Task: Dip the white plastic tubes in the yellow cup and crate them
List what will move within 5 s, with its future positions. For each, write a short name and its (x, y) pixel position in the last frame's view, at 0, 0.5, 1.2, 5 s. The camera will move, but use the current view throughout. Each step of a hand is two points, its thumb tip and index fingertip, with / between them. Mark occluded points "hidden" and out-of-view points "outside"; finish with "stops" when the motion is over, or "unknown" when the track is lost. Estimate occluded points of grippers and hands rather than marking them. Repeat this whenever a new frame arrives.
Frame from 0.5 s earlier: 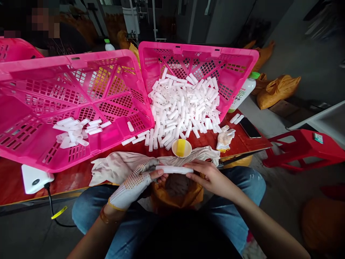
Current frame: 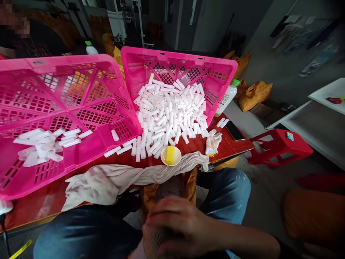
white plastic tube: hidden (186, 136) (184, 153) (167, 161)
right hand: outside/(146, 223) (184, 136)/(186, 138) (184, 152)/(183, 152) (174, 175)/(168, 169)

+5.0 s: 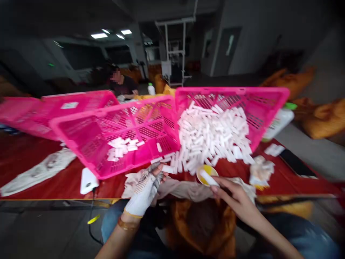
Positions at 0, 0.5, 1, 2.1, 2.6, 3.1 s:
white plastic tube: (208, 178) (214, 194) hidden hidden hidden hidden
white plastic tube: hidden hidden hidden (223, 167) (211, 180) (211, 183)
short white plastic tube: (168, 169) (193, 185) hidden hidden hidden hidden
left hand: (162, 172)/(161, 170) (190, 183)/(189, 186) outside/(209, 245) (208, 188)/(203, 189) (207, 191)/(206, 192) (206, 195)/(204, 192)
right hand: (216, 193)/(209, 188) (218, 202)/(209, 192) outside/(190, 227) (225, 168)/(223, 166) (218, 187)/(210, 180) (216, 189)/(212, 182)

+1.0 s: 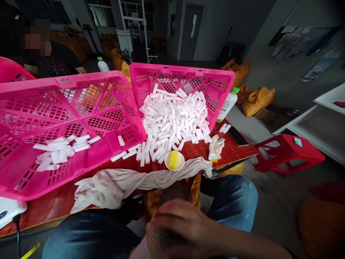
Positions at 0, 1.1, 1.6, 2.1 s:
white plastic tube: hidden (186, 150) (176, 164) (176, 167)
left hand: (179, 241)/(174, 224) (173, 172)/(170, 174) (173, 175)/(173, 175) (173, 178)/(172, 176)
right hand: outside/(152, 223) (187, 151)/(186, 149) (181, 170)/(175, 164) (180, 171)/(177, 165)

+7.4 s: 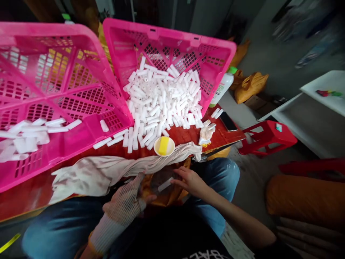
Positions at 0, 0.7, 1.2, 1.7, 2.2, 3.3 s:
white plastic tube: hidden (190, 128) (171, 139) (169, 139) stops
left hand: (150, 192)/(146, 172) (159, 174)/(158, 168) (162, 158)/(160, 159) stops
right hand: (172, 178)/(172, 172) (191, 130)/(191, 129) (174, 141)/(170, 136) (173, 142)/(168, 138) (174, 143)/(169, 137) (172, 144)/(168, 141)

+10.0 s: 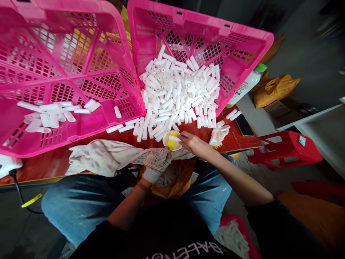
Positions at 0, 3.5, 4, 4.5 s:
left hand: (169, 151)/(167, 154) (181, 205)/(182, 188) (188, 193)/(185, 185) (173, 188)/(173, 173)
right hand: (179, 142)/(175, 140) (165, 223)/(157, 184) (149, 227)/(144, 199) (169, 153)/(172, 155)

